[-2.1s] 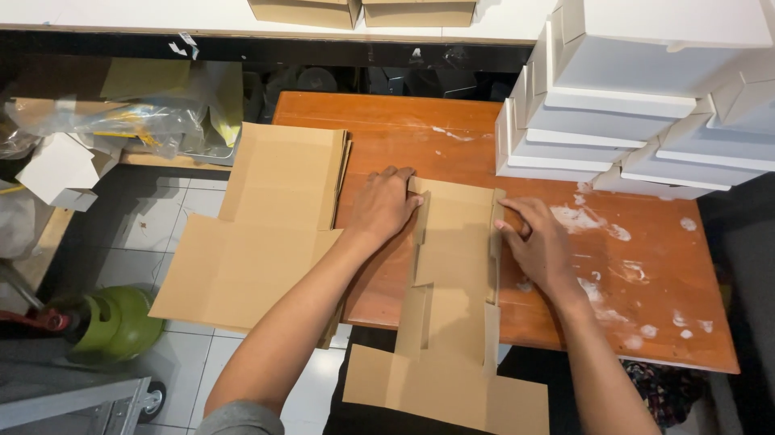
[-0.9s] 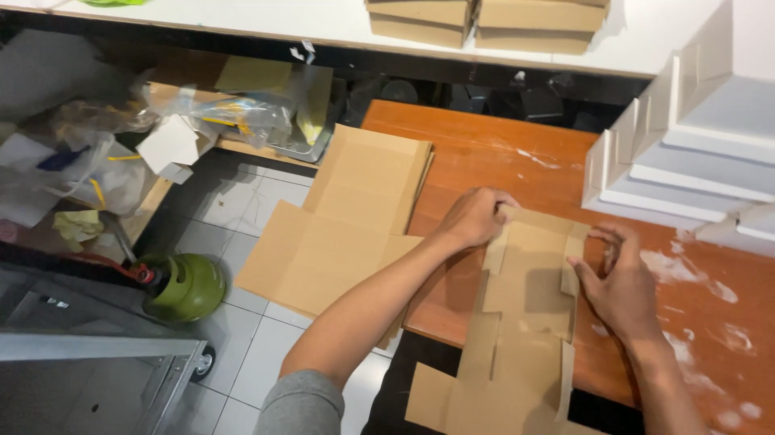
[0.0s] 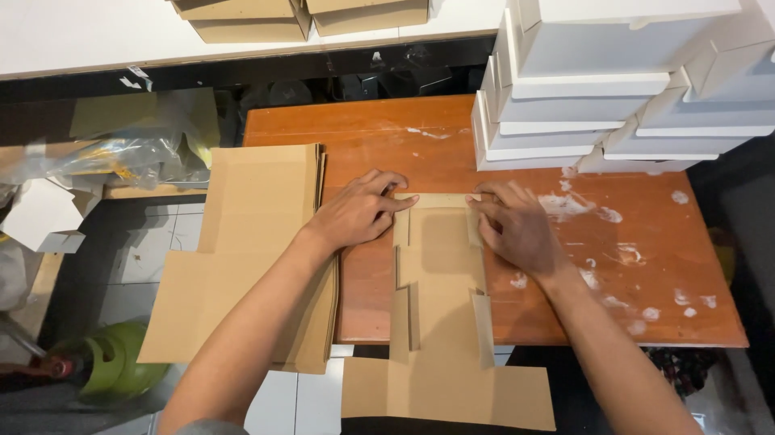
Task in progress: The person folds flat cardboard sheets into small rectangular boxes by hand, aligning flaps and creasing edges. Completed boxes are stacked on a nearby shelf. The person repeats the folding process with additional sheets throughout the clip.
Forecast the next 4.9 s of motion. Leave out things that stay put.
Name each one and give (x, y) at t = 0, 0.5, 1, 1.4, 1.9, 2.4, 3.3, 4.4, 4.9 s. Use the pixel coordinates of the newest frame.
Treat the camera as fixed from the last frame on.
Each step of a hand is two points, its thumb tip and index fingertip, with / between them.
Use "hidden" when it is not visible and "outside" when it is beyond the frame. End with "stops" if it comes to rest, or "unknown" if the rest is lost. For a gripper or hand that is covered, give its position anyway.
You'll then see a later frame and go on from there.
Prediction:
brown cardboard box blank: (441, 302) (441, 299) (443, 300) (446, 300) (447, 286) (441, 286) (431, 270) (451, 257) (448, 256)
left hand: (389, 212)/(412, 206) (414, 224)/(425, 202) (406, 231)/(407, 198) (401, 230)/(399, 189) (386, 286)/(388, 249) (430, 360)/(422, 329) (381, 395)/(364, 372) (439, 363)/(435, 342) (416, 341)/(442, 327)
right hand: (482, 213)/(473, 207) (469, 219)/(460, 207) (473, 224)/(458, 200) (477, 237)/(472, 207) (479, 224)/(472, 194) (495, 322)/(473, 294) (506, 325)/(507, 278) (501, 350)/(481, 340) (505, 350)/(480, 321)

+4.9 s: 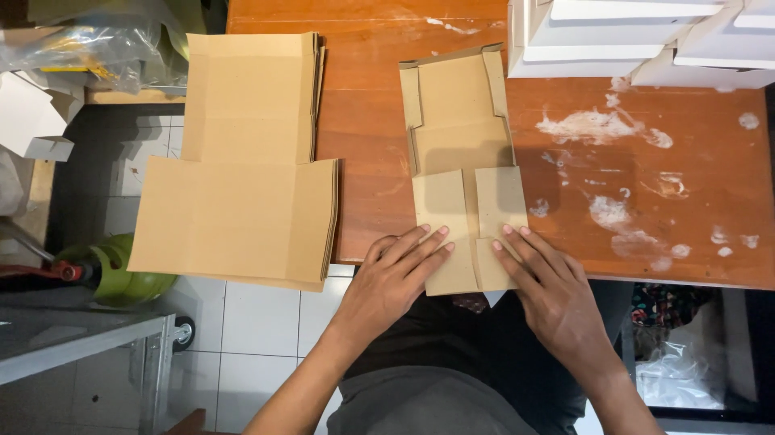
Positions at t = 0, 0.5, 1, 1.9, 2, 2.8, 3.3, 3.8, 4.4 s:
brown cardboard box blank: (463, 173) (467, 154) (466, 151) (465, 153) (466, 156) (464, 162) (473, 163) (473, 169) (467, 161)
left hand: (419, 263)/(449, 250) (434, 233)/(431, 217) (433, 215)/(428, 186) (465, 263)/(476, 224) (466, 266)/(475, 225) (453, 281)/(467, 246) (470, 284)/(474, 251) (443, 204)/(421, 158) (442, 191)/(430, 157)
right hand: (514, 277)/(492, 247) (519, 230)/(527, 224) (501, 212)/(526, 216) (490, 269)/(485, 222) (486, 271)/(487, 222) (478, 289)/(478, 243) (483, 290)/(487, 249) (515, 227)/(520, 190) (491, 209)/(493, 170)

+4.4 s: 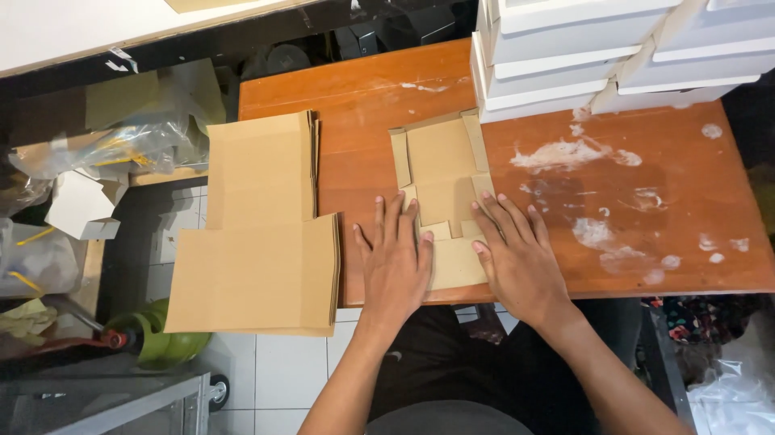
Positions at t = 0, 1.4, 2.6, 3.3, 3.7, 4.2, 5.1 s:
brown cardboard box blank: (446, 203) (446, 235) (464, 217) (477, 199) (485, 213) (483, 213) (475, 230)
left hand: (425, 232)/(413, 203) (396, 169)/(392, 139) (405, 167)/(418, 144) (407, 173)/(413, 158) (427, 184)/(434, 156) (420, 184)/(433, 157) (411, 193)/(434, 185)
right hand: (474, 243)/(472, 208) (469, 279)/(482, 238) (521, 142)/(521, 134) (515, 164)/(516, 155) (516, 167)/(511, 154) (509, 176)/(500, 156) (504, 189)/(494, 170)

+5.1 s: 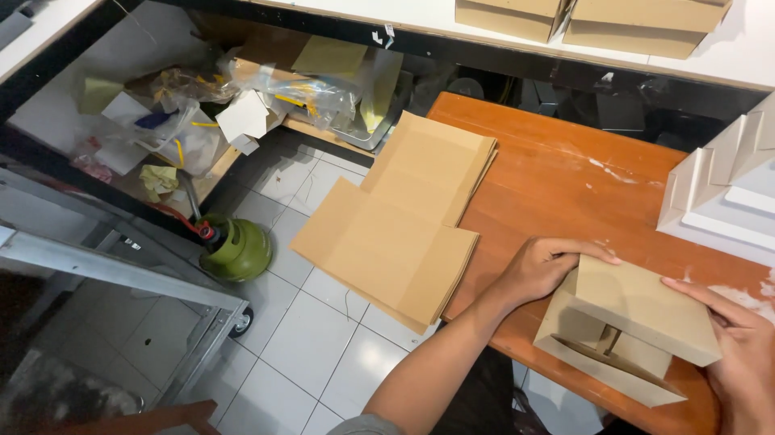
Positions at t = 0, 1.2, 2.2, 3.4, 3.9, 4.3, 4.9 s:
brown cardboard box blank: (624, 324) (629, 332) (609, 283) (625, 295) (615, 300) (616, 299) (609, 300)
left hand: (575, 256)/(611, 261) (615, 267)/(626, 263) (567, 227)/(575, 228) (565, 382)/(598, 382) (589, 387)/(604, 353) (556, 351)/(584, 336) (505, 351)/(527, 298)
right hand: (674, 302)/(670, 280) (676, 294)/(667, 295) (666, 297)/(673, 270) (617, 419)/(636, 385) (677, 415)/(689, 384) (693, 413)/(699, 393) (627, 381)/(630, 351)

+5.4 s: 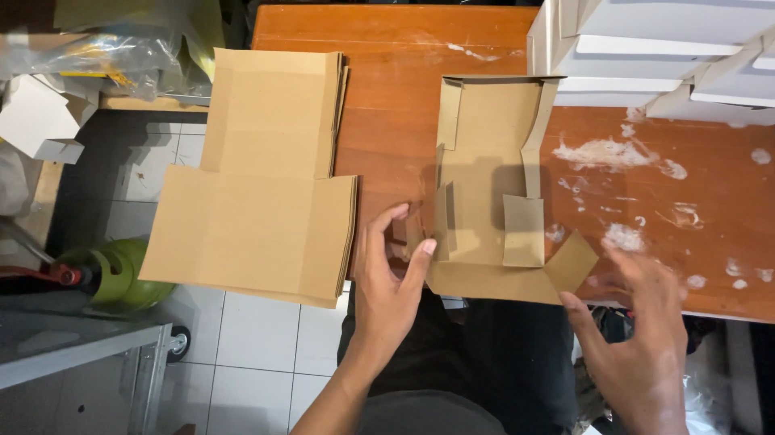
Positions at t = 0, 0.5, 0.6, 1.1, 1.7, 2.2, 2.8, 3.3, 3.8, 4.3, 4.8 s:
brown cardboard box blank: (488, 193) (496, 181) (495, 178) (501, 175) (500, 172) (507, 177) (506, 177) (503, 185) (509, 232) (508, 225) (503, 203)
left hand: (428, 244)/(407, 209) (459, 205)/(470, 201) (458, 204)/(456, 211) (450, 197)/(443, 202) (443, 214)/(451, 132) (434, 226)/(440, 141) (439, 222)/(456, 165) (434, 223)/(429, 145) (461, 217)/(466, 172) (450, 202)/(457, 156) (436, 201)/(441, 168)
right hand: (565, 296)/(601, 243) (536, 265)/(514, 233) (517, 254)/(501, 229) (548, 228)/(558, 232) (574, 233)/(583, 190) (565, 234)/(570, 169) (559, 237)/(564, 176) (562, 238)/(568, 178) (560, 223)/(549, 193) (540, 210)/(545, 188) (552, 202)/(547, 190)

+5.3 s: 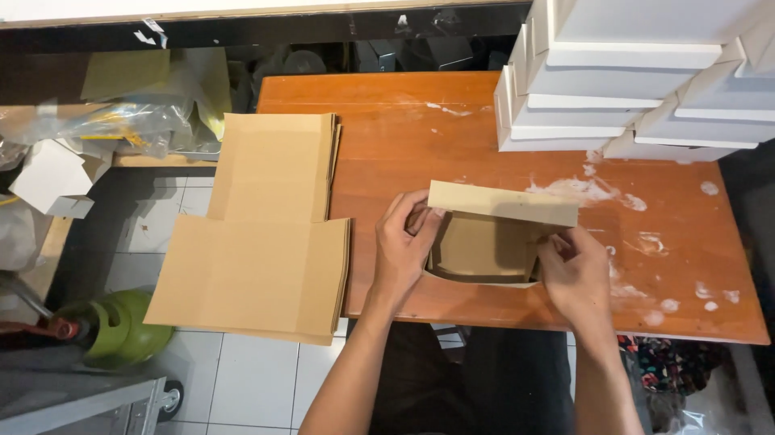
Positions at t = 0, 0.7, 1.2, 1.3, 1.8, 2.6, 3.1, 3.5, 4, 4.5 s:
brown cardboard box blank: (490, 236) (485, 230) (486, 233) (486, 233) (486, 218) (478, 209) (475, 206) (470, 209) (470, 196) (469, 208)
left hand: (437, 213)/(437, 195) (420, 196)/(437, 185) (409, 192)/(429, 184) (404, 193)/(426, 186) (401, 183)/(419, 189) (442, 188)/(425, 168) (417, 182)/(425, 161) (401, 179)/(421, 157) (403, 162)/(414, 168) (401, 179)/(414, 143)
right hand: (546, 243)/(538, 229) (542, 224)/(551, 192) (546, 237)/(529, 202) (547, 237)/(529, 201) (557, 208)/(545, 181) (552, 203)/(533, 173) (548, 202)/(530, 176) (548, 199)/(528, 174) (548, 202)/(538, 180) (547, 204)/(534, 179)

